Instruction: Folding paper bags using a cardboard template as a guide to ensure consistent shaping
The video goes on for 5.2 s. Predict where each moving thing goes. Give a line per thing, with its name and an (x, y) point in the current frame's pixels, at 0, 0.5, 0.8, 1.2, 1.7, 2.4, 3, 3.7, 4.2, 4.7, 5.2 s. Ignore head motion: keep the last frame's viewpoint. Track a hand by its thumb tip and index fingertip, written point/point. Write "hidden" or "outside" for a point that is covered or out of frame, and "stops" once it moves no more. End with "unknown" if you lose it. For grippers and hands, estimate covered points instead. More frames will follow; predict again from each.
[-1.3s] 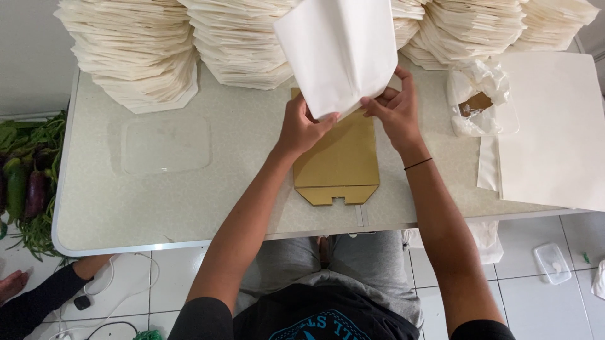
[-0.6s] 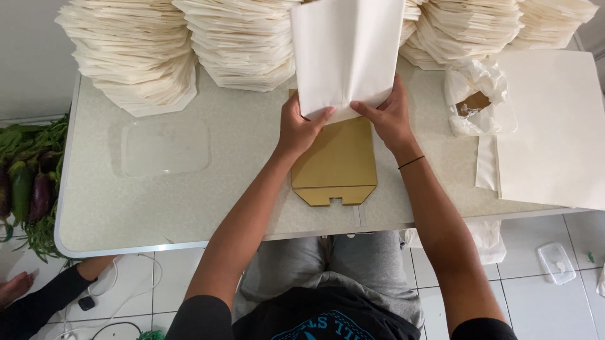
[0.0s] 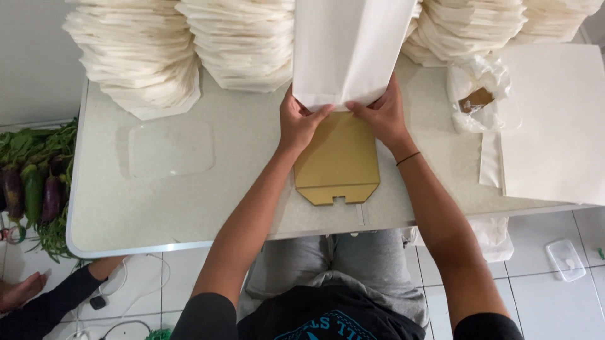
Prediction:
white paper bag: (350, 45) (353, 43) (342, 43) (347, 42) (342, 45) (336, 46) (331, 46) (333, 46) (333, 45) (334, 40) (351, 16)
left hand: (333, 103)/(313, 86) (329, 99)/(309, 81) (326, 98)/(306, 79) (339, 107)/(322, 88) (336, 104)/(320, 87) (337, 101)/(324, 85) (338, 102)/(334, 91) (337, 99)/(325, 85) (342, 100)/(336, 92) (343, 107)/(328, 88) (348, 81)/(344, 76)
right hand: (346, 100)/(371, 73) (342, 107)/(367, 69) (356, 105)/(383, 67) (352, 105)/(376, 67) (356, 97)/(379, 63) (359, 92)/(375, 64) (355, 93)/(372, 61) (354, 97)/(375, 61) (354, 96)/(373, 59) (352, 100)/(372, 62) (355, 83)/(374, 48)

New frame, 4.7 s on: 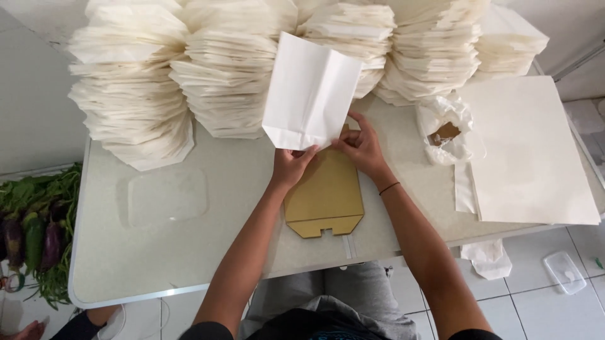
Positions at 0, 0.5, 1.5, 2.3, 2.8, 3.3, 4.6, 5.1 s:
white paper bag: (311, 93) (324, 74) (339, 81) (345, 132) (346, 167) (340, 188) (349, 101) (353, 55)
left hand: (324, 150)/(310, 134) (326, 129)/(322, 123) (333, 133)/(329, 126) (307, 116)/(310, 118) (319, 147)/(319, 149) (325, 141)/(326, 145) (285, 94)/(287, 98) (293, 94)/(298, 95)
right hand: (332, 143)/(347, 109) (334, 128)/(348, 97) (382, 98)/(400, 83) (412, 99)/(409, 84) (362, 137)/(361, 103) (338, 153)/(332, 123) (374, 126)/(373, 101) (356, 116)/(373, 91)

